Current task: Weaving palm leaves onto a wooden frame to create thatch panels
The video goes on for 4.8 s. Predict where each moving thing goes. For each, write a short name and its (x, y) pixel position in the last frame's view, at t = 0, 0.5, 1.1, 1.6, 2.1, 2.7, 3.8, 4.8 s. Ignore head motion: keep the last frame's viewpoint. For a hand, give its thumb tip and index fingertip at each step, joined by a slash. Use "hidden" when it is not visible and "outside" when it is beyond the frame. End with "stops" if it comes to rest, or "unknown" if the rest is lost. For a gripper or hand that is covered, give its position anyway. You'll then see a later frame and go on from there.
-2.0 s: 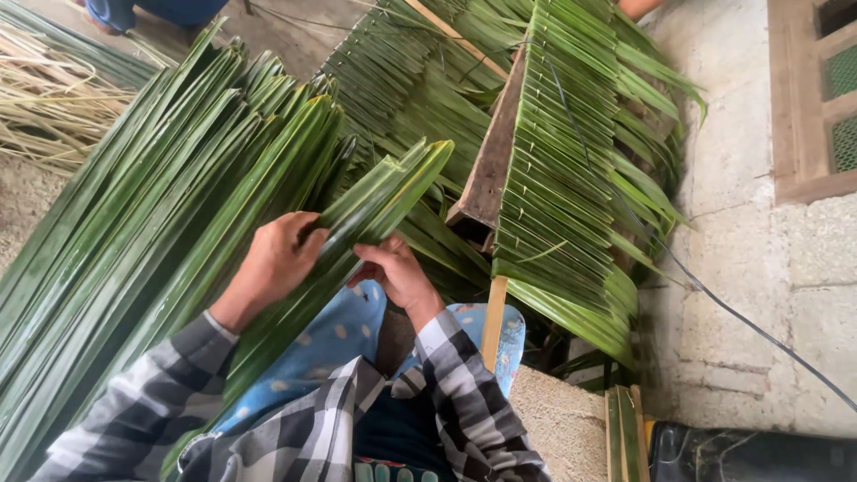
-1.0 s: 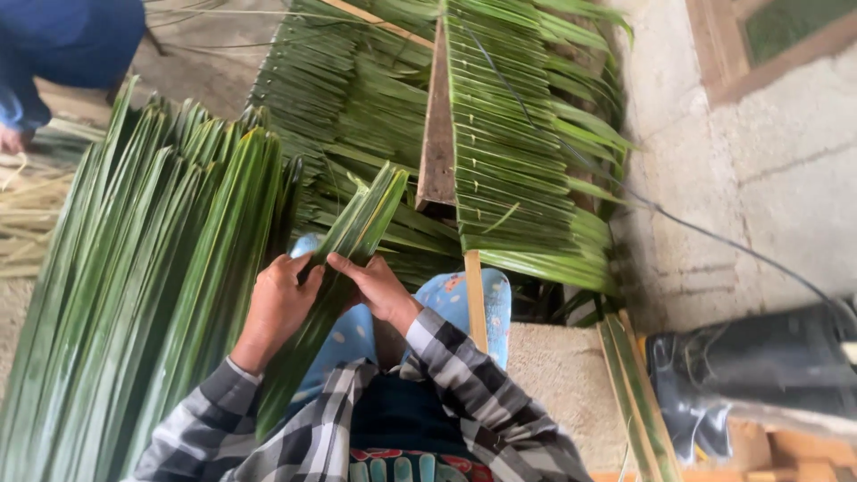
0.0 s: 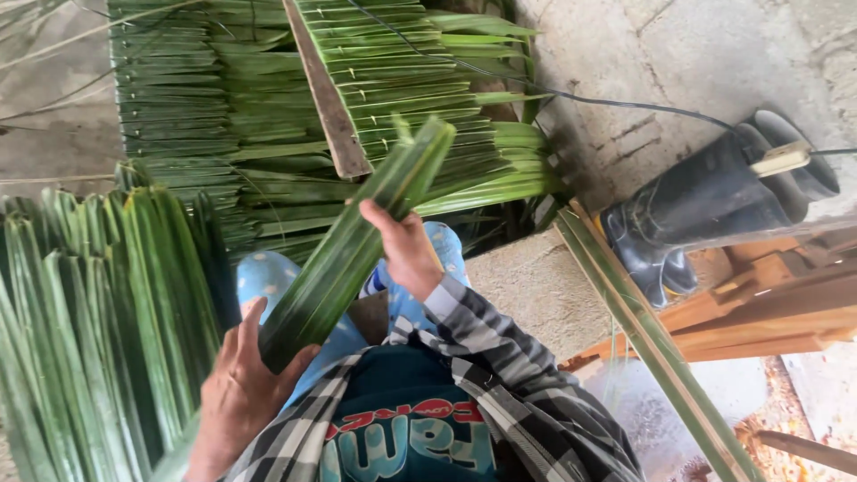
long green palm leaves: (321, 288) (304, 298) (324, 273) (320, 272) (317, 270) (319, 272) (329, 270) (310, 282)
left hand: (313, 353)/(260, 300) (409, 296)/(404, 242) (413, 262)/(423, 228) (418, 258)/(414, 227) (415, 252)/(428, 224) (417, 250)/(432, 222) (419, 252)/(430, 223) (395, 249)/(389, 240)
right hand: (362, 205)/(354, 201) (482, 211)/(479, 218) (474, 199)/(467, 210) (470, 197)/(464, 214) (502, 176)/(533, 203) (507, 210)/(520, 180) (449, 204)/(435, 216) (438, 220)/(437, 232)

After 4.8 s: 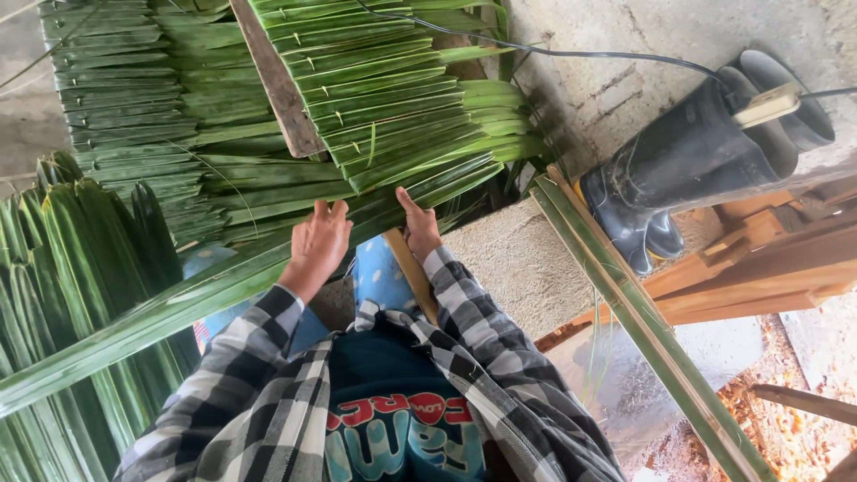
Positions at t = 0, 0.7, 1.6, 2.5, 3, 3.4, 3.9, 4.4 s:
long green palm leaves: (261, 268) (272, 274) (425, 189) (424, 189) (428, 191) (424, 198) (420, 191) (419, 193)
left hand: (349, 228)/(341, 218) (363, 221)/(360, 232) (388, 184)/(382, 192) (365, 193)/(369, 199) (374, 192)/(379, 194) (368, 194)/(372, 203) (371, 188)/(379, 203) (370, 196)/(376, 209)
right hand: (400, 193)/(402, 206) (397, 187)/(399, 202) (414, 192)/(411, 235) (442, 164)/(450, 181) (448, 165)/(456, 175) (446, 187)/(449, 197) (436, 169)/(445, 188) (434, 169)/(442, 185)

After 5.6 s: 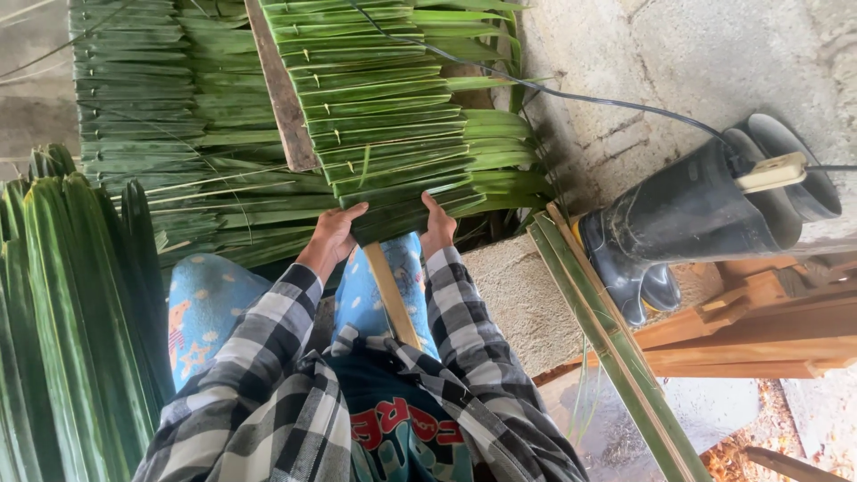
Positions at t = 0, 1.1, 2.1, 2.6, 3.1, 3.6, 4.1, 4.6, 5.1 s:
short thin stitching strip: (366, 166) (366, 166) (356, 155) (352, 198) (342, 167) (330, 166) (336, 171) (348, 182) (348, 185)
left hand: (366, 202)/(360, 209) (374, 197)/(367, 204) (363, 159)/(371, 168) (363, 203)/(371, 212) (338, 140)/(341, 120) (305, 134)/(313, 127) (327, 165)/(329, 159) (353, 185)/(349, 186) (353, 193)/(353, 186)
right hand: (419, 187)/(438, 212) (375, 186)/(401, 206) (376, 199)/(388, 217) (370, 202)/(367, 208) (372, 228)/(369, 198) (361, 200)/(382, 218) (363, 198)/(384, 219) stops

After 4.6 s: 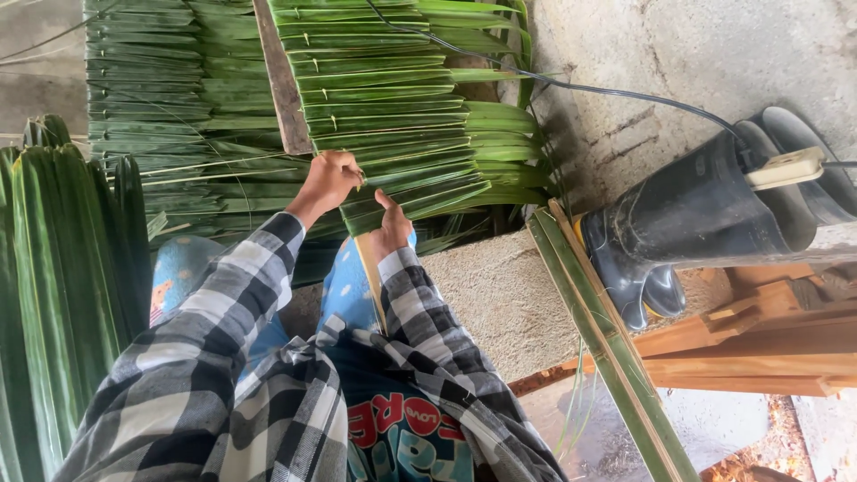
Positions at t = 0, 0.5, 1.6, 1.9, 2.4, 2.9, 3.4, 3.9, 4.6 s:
long green palm leaves: (412, 195) (412, 197) (416, 196) (413, 188) (413, 175) (412, 174) (411, 172) (413, 175) (410, 180)
palm thatch panel on bamboo slat: (375, 91) (375, 91) (375, 91) (368, 75) (356, 63) (358, 64) (357, 59) (361, 64) (359, 68)
short thin stitching strip: (359, 174) (360, 178) (363, 184) (372, 176) (372, 160) (362, 159) (363, 160) (366, 164) (364, 168)
left hand: (364, 178)/(360, 179) (364, 186)/(364, 179) (346, 199)/(348, 194) (361, 207)/(366, 205) (362, 212)/(363, 209) (352, 218)/(365, 202) (359, 194)/(359, 193) (358, 198)/(363, 201) (360, 206)/(364, 204)
right hand: (372, 190)/(390, 208) (372, 185)/(393, 208) (368, 189)/(370, 196) (372, 170)/(380, 189) (365, 155)/(373, 176) (375, 161)/(383, 186) (369, 155)/(382, 181) (374, 160)/(383, 179) (374, 167)/(389, 189)

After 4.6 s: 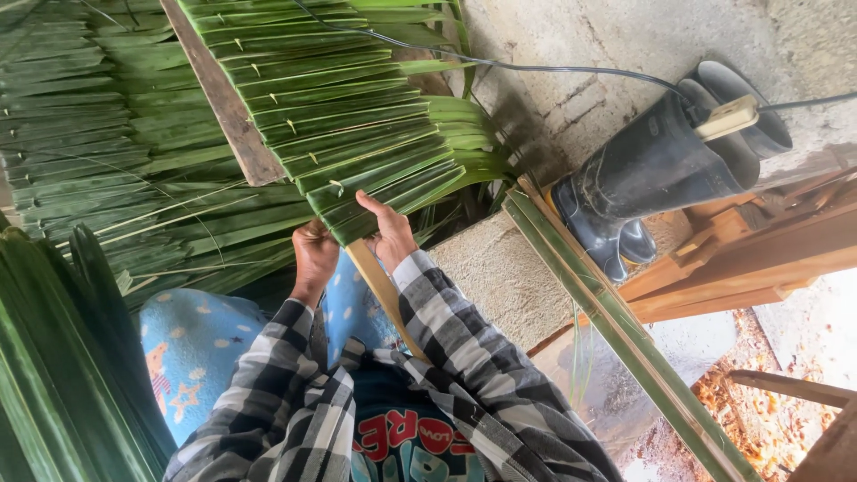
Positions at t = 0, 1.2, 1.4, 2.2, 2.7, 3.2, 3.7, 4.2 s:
palm thatch panel on bamboo slat: (319, 94) (335, 97) (337, 96) (330, 95) stops
left hand: (344, 227)/(348, 225) (356, 215)/(351, 218) (357, 212)/(350, 219) (348, 194)/(355, 207) (334, 209)/(352, 212) (343, 206)/(356, 213) (321, 163)/(293, 178) (327, 173)/(315, 183)
right hand: (351, 187)/(368, 203) (356, 194)/(364, 208) (352, 192)/(361, 204) (348, 188)/(349, 202) (347, 198)/(349, 210) (354, 198)/(355, 210) (427, 171)/(437, 157) (356, 180)/(361, 154)

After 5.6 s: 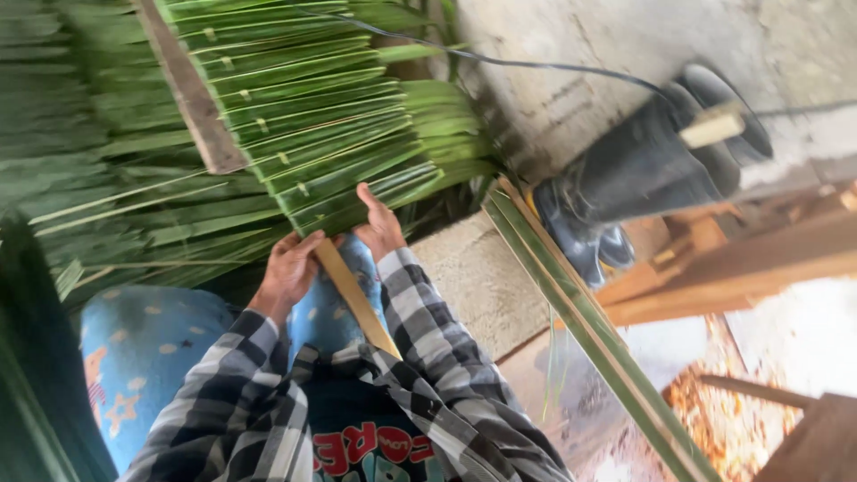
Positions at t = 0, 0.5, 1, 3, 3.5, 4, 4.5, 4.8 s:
long thin green strip: hidden hidden (558, 342) hidden hidden outside (406, 257) (415, 240)
left hand: (332, 226)/(324, 218) (337, 260)/(335, 263) (232, 273)/(240, 270) (245, 281)/(252, 279) (444, 331)/(458, 307) (489, 366)/(498, 248) (283, 200)/(299, 171) (215, 176)/(220, 169)
right hand: (354, 179)/(351, 184) (425, 230)/(415, 240) (565, 368)/(564, 362) unknown

